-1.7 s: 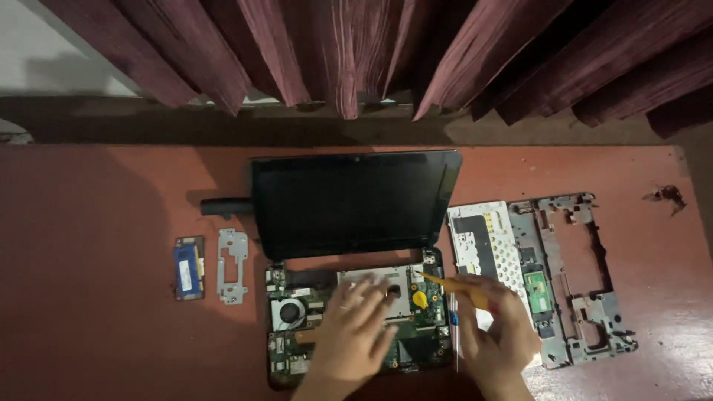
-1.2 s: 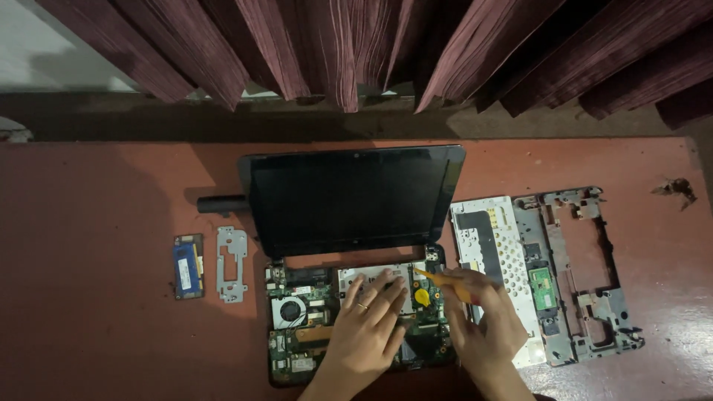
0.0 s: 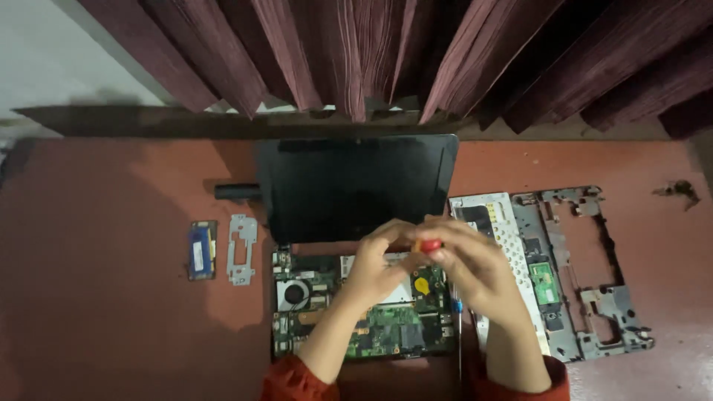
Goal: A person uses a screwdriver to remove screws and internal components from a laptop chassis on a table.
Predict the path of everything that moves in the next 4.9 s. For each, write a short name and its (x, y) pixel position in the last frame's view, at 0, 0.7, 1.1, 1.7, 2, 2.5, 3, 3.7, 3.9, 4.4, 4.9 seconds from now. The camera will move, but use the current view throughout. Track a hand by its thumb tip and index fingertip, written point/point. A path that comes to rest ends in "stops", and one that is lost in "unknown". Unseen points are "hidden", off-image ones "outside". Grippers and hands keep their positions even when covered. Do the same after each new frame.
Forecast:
yellow screwdriver with red cap: (421, 246) (426, 246) (425, 245) (435, 243) (433, 249) (431, 244) (441, 245) (449, 244) (463, 244) (370, 291) (349, 294)
left hand: (433, 256)/(426, 240) (429, 259)/(429, 244) (432, 262)/(429, 234) (430, 254)/(429, 237) (435, 258)/(439, 248) (431, 259)/(436, 247) (404, 262)/(413, 243) (404, 250)/(405, 255) (384, 254)/(384, 252) (178, 348)/(176, 349) (186, 321)/(188, 321)
right hand: (433, 255)/(418, 238) (429, 261)/(425, 231) (432, 254)/(427, 221) (451, 253)/(431, 228) (427, 264)/(425, 232) (445, 258)/(436, 227) (464, 254)/(447, 237) (460, 247)/(470, 240) (488, 240)/(502, 236) (386, 293)/(412, 281) (344, 299)/(339, 283)

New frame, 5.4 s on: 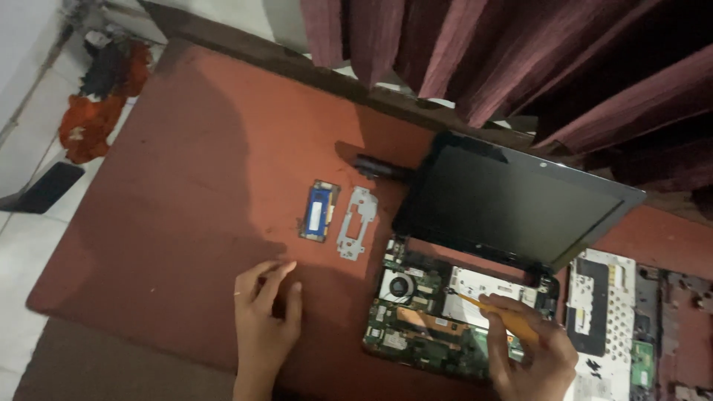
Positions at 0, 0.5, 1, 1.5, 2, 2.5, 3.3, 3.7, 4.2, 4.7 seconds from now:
yellow screwdriver with red cap: (499, 313) (495, 312) (495, 316) (492, 319) (485, 313) (499, 308) (519, 304) (512, 300) (511, 305) (527, 299)
left hand: (295, 284)/(294, 262) (430, 319)/(429, 299) (432, 319)/(428, 300) (429, 320)/(426, 301) (430, 305)/(440, 290) (474, 297)/(484, 299) (490, 297)/(497, 293) (486, 301)/(505, 288) (487, 312)/(490, 293) (480, 294)/(501, 281)
right hand: (494, 314)/(499, 310) (482, 323)/(505, 315) (478, 325)/(503, 320) (475, 326)/(498, 320) (462, 305)/(477, 299) (474, 303)/(485, 302) (523, 317)/(520, 282) (519, 309)/(515, 279) (500, 322)/(502, 287) (539, 307)/(526, 272)

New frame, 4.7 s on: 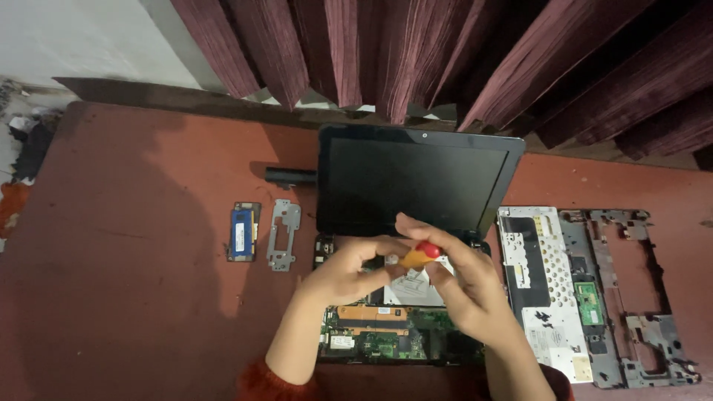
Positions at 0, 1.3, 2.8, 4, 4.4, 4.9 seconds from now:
yellow screwdriver with red cap: (414, 257) (516, 355) (512, 338) (539, 297) (531, 279) (509, 287)
hard drive in silver metal caddy: (417, 283) (417, 283) (417, 276) (368, 299) (370, 288) (375, 292)
left hand: (399, 270)/(418, 253) (406, 283)/(413, 262) (414, 309)/(421, 247) (356, 282)/(378, 232) (370, 266)/(392, 243) (381, 274)/(403, 249)
right hand: (431, 262)/(409, 232) (504, 317)/(515, 295) (431, 281)/(433, 278) (532, 304)/(541, 261) (556, 292)/(591, 265) (588, 283)/(519, 275)

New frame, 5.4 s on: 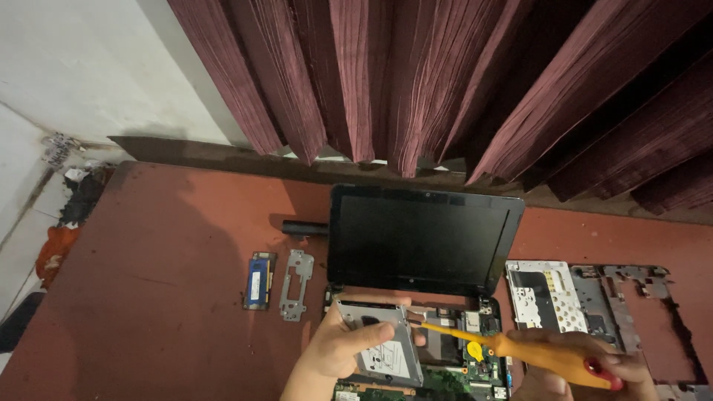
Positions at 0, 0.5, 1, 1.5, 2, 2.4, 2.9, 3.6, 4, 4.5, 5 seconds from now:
yellow screwdriver with red cap: (513, 346) (494, 319) (490, 312) (491, 310) (484, 302) (485, 303) (480, 301) (481, 306) (481, 304) (502, 301) (486, 305)
hard drive in silver metal caddy: (380, 343) (375, 332) (376, 331) (377, 332) (377, 331) (375, 327) (374, 324) (374, 324) (374, 324) (372, 328) (366, 332)
left hand: (387, 325)/(407, 298) (384, 314)/(402, 290) (392, 309)/(406, 288) (396, 312)/(406, 290) (398, 312)/(408, 290) (393, 307)/(404, 281) (394, 304)/(404, 284) (393, 307)/(404, 283) (394, 307)/(405, 285) (390, 310)/(378, 294) (394, 320)/(385, 291)
right hand: (560, 334)/(508, 319) (526, 329)/(537, 317) (530, 319)/(537, 283) (535, 318)/(537, 290) (522, 303)/(523, 282) (532, 294)/(515, 283) (531, 283)/(502, 290) (523, 304)/(513, 277) (511, 295)/(512, 286) (530, 295)/(544, 284) (516, 294)/(530, 285)

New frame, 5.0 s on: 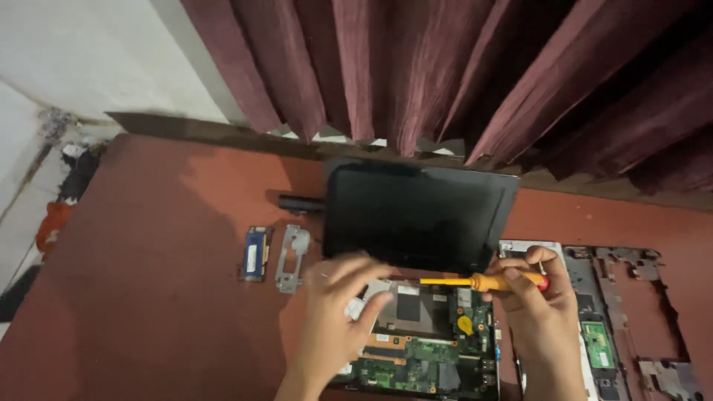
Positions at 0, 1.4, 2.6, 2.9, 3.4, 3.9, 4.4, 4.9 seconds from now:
yellow screwdriver with red cap: (482, 282) (484, 307) (488, 383) (486, 394) (477, 386) (467, 357) (469, 349) (458, 344)
hard drive in silver metal caddy: (362, 305) (346, 305) (340, 314) (334, 323) (333, 324) (331, 318) (331, 317) (324, 316)
left hand: (391, 293)/(383, 265) (307, 325)/(283, 302) (345, 327)/(338, 285) (338, 338)/(341, 296) (340, 341)/(336, 293) (339, 336)/(326, 290) (339, 335)/(323, 292) (334, 335)/(314, 289)
right hand: (512, 272)/(527, 263) (510, 294)/(519, 289) (518, 384)/(545, 377) outside/(556, 387) (535, 385)/(525, 367) (514, 342)/(498, 327) (516, 361)/(499, 324) (499, 322)/(485, 320)

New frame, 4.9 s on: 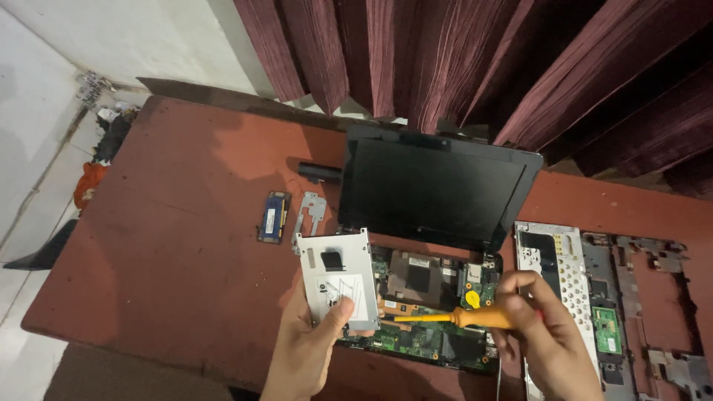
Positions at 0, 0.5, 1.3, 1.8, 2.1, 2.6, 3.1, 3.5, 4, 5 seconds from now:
yellow screwdriver with red cap: (467, 319) (470, 310) (472, 312) (469, 302) (486, 299) (482, 301) (433, 292) (405, 282) (435, 272) (527, 293)
hard drive in silver metal caddy: (339, 281) (345, 279) (346, 277) (343, 277) (343, 270) (355, 275) (355, 275) (355, 275) (355, 275) (370, 275)
left hand: (347, 297)/(330, 255) (354, 295)/(339, 253) (358, 291)/(342, 253) (356, 292)/(343, 254) (354, 288)/(339, 262) (380, 298)/(358, 259) (309, 296)/(311, 294) (247, 291)/(249, 287) (251, 293)/(251, 274) (361, 288)/(351, 283)
right hand: (509, 301)/(496, 298) (508, 315)/(505, 286) (495, 307)/(506, 292) (493, 315)/(523, 284) (514, 312)/(539, 281) (508, 312)/(535, 286) (457, 298)/(479, 278) (431, 288)/(444, 265) (457, 279)/(477, 260) (568, 299)/(584, 275)

